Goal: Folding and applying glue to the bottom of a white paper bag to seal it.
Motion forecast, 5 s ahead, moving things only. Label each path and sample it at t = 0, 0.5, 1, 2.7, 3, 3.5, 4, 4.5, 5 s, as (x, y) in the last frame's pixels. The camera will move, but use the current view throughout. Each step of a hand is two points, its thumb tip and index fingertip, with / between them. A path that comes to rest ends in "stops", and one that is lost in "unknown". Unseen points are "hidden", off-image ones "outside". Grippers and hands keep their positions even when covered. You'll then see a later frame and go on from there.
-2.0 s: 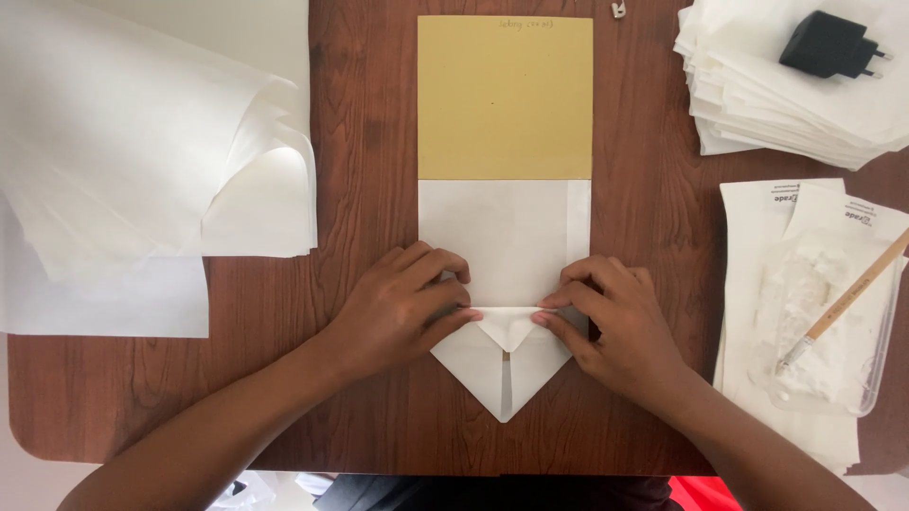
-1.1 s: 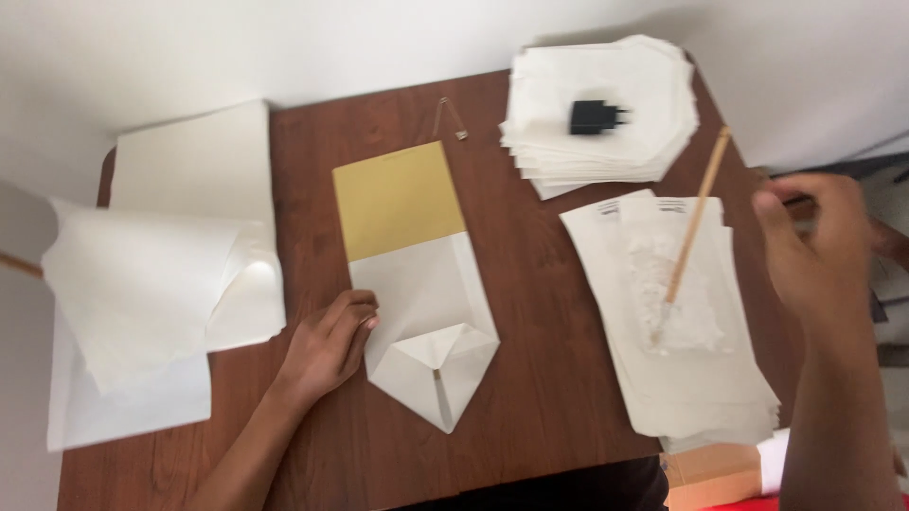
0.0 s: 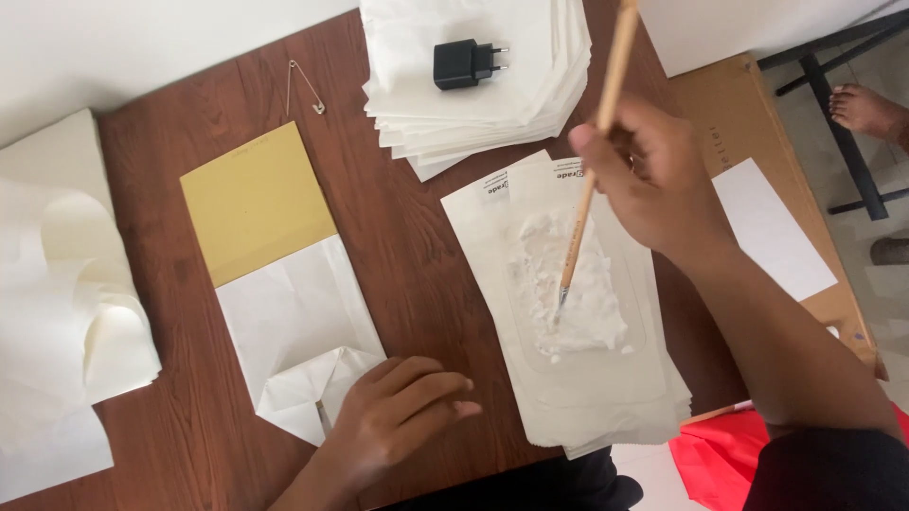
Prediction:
white paper bag: (301, 329) (301, 329) (301, 329) (301, 329) (301, 329) (301, 329) (308, 333) (309, 312) (315, 311)
wooden glue brush: (595, 153) (696, 207) (684, 205) (661, 120) (671, 112) (674, 223) (677, 324) (467, 492) (464, 491)
left hand: (479, 397)/(450, 407) (537, 370)/(535, 333) (534, 356)/(533, 324) (522, 347)/(524, 325) (511, 344)/(509, 346) (419, 445)/(375, 428) (297, 421)/(295, 398) (303, 423)/(302, 366) (305, 407)/(308, 388)
right hand: (580, 130)/(588, 151) (671, 200)/(693, 191) (644, 188)/(689, 214) (645, 94)/(643, 126) (679, 75)/(665, 109) unknown

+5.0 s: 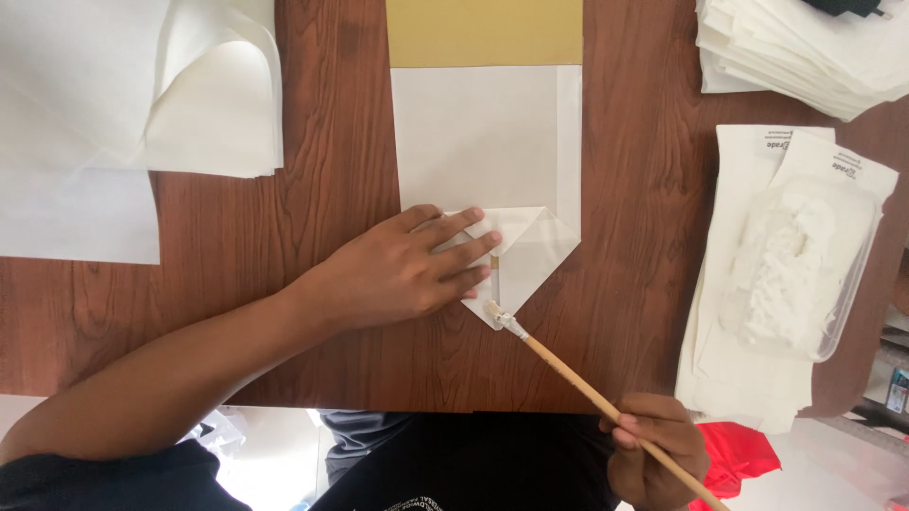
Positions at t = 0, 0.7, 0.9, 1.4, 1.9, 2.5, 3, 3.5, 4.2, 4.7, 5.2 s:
wooden glue brush: (632, 430) (645, 429) (638, 417) (644, 428) (650, 422) (658, 424) (670, 405) (717, 367) (665, 402) (684, 405) (688, 385)
left hand: (475, 288)/(482, 268) (476, 302)/(482, 265) (475, 302)/(483, 266) (470, 309)/(483, 267) (469, 312)/(484, 267) (466, 311)/(483, 266) (470, 313)/(485, 266) (471, 313)/(487, 266) (460, 309)/(487, 261) (462, 319)/(482, 263) (462, 319)/(480, 262)
right hand: (627, 426)/(625, 423) (645, 429)/(637, 421) (634, 417)/(634, 407) (632, 422)/(632, 416) (649, 419)/(646, 414) (656, 419)/(650, 413) (667, 402)/(658, 397) (705, 352)/(701, 366) (641, 387)/(632, 377) (660, 395)/(646, 390) (659, 368)/(645, 358)

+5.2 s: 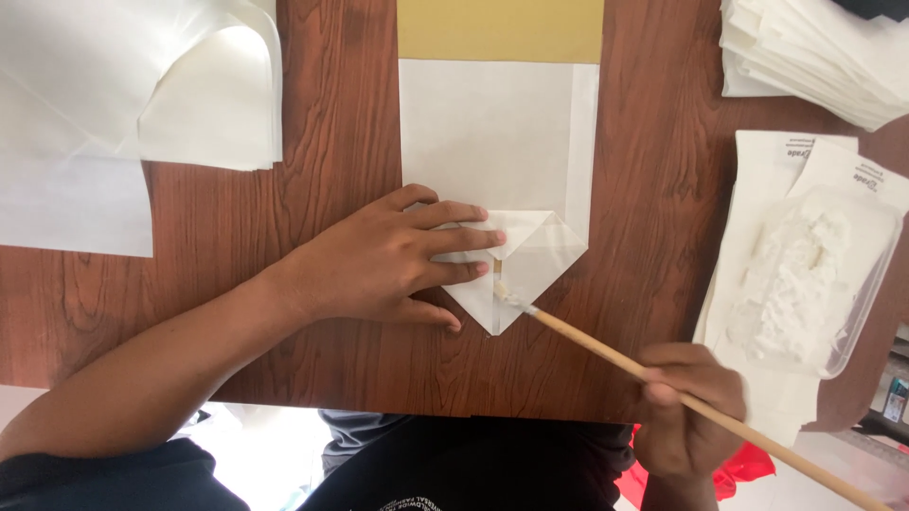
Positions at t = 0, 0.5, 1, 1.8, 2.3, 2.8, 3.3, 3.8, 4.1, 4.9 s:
white paper bag: (497, 176) (496, 185) (522, 198) (513, 255) (509, 280) (489, 279) (482, 280) (494, 235) (497, 214) (509, 216)
wooden glue brush: (692, 403) (892, 379) outside (877, 242) stops
left hand: (461, 325)/(481, 267) (457, 299)/(466, 288) (498, 312)/(520, 268) (513, 385)/(521, 304) (494, 368)/(502, 312) (480, 370)/(499, 323) (494, 430)/(496, 322) (475, 347)/(496, 301) (482, 332)/(484, 300) (474, 363)/(483, 316)
right hand: (662, 384)/(648, 372) outside outside (868, 357)/(883, 383) (520, 393)/(526, 395) (513, 374)/(515, 376) (511, 358)/(520, 368) (536, 335)/(538, 331) (548, 348)/(569, 339) (532, 343)/(513, 355)

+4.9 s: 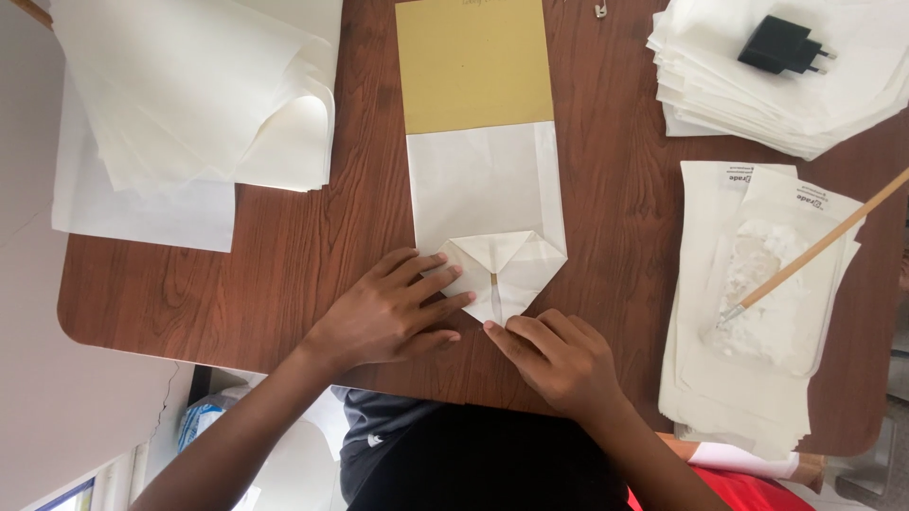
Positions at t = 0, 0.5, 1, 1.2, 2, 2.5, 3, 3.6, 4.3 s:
white paper bag: (487, 216) (484, 220) (477, 214) (478, 213) (482, 211) (481, 211) (476, 205) stops
yellow cardboard template: (474, 62) (474, 62) (474, 62) (474, 62) (474, 62) (474, 62) (474, 62) (448, 63) (448, 61)
left hand: (461, 336)/(469, 298) (457, 353)/(472, 301) (453, 326)/(463, 284) (456, 315)/(462, 280) (458, 304)/(457, 283) (455, 306)/(456, 284) (452, 306)/(455, 285) (455, 309)/(456, 285) (487, 276)/(488, 249)
right hand: (507, 318)/(490, 322) (500, 324)/(499, 332) (495, 287)/(493, 289) (495, 274)/(488, 279) (498, 312)/(494, 310) (495, 300)/(491, 306) (490, 266)/(486, 270) (496, 258)/(494, 259) (529, 273)/(527, 271)

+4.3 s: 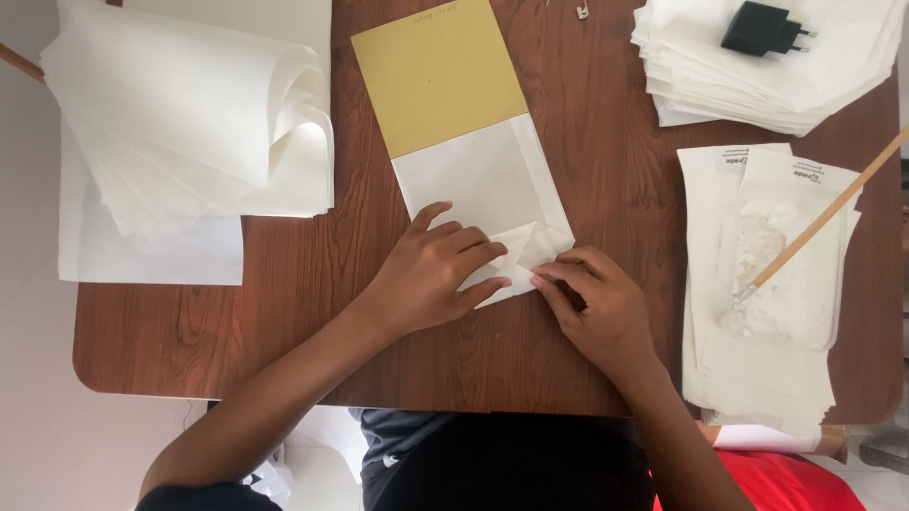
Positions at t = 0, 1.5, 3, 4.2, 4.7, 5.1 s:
white paper bag: (483, 212) (486, 196) (490, 199) (490, 199) (481, 218) (506, 235)
yellow cardboard template: (440, 75) (424, 77) (445, 72) (445, 72) (429, 84) (455, 89)
left hand: (500, 281)/(499, 254) (505, 252)/(515, 224) (516, 257)/(542, 249) (523, 325)/(513, 301) (507, 328)/(503, 310) (522, 355)/(524, 339)
right hand: (541, 273)/(540, 271) (556, 251)/(575, 219) (553, 262)/(577, 249) (560, 258)/(583, 244) (544, 276)/(575, 245) (564, 286)/(613, 243)

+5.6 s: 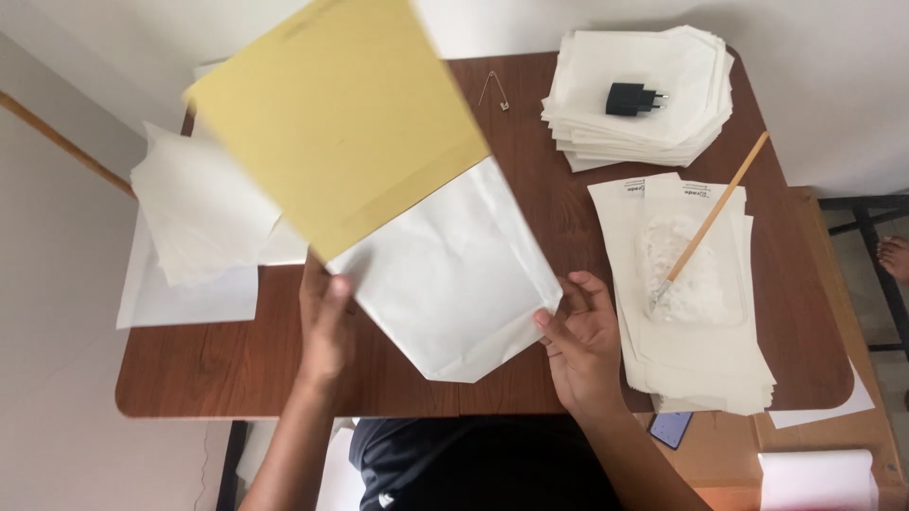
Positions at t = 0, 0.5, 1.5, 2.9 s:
white paper bag: (449, 275) (380, 360) (416, 359) (553, 362)
yellow cardboard template: (338, 114) (144, 323) (198, 304) (8, 409)
left hand: (337, 272)/(334, 225) (256, 391)/(248, 373) (284, 374)/(262, 345) (62, 409)/outside
right hand: (543, 316)/(573, 279) (486, 393)/(487, 405) (506, 390)/(507, 385) (636, 381)/(625, 389)

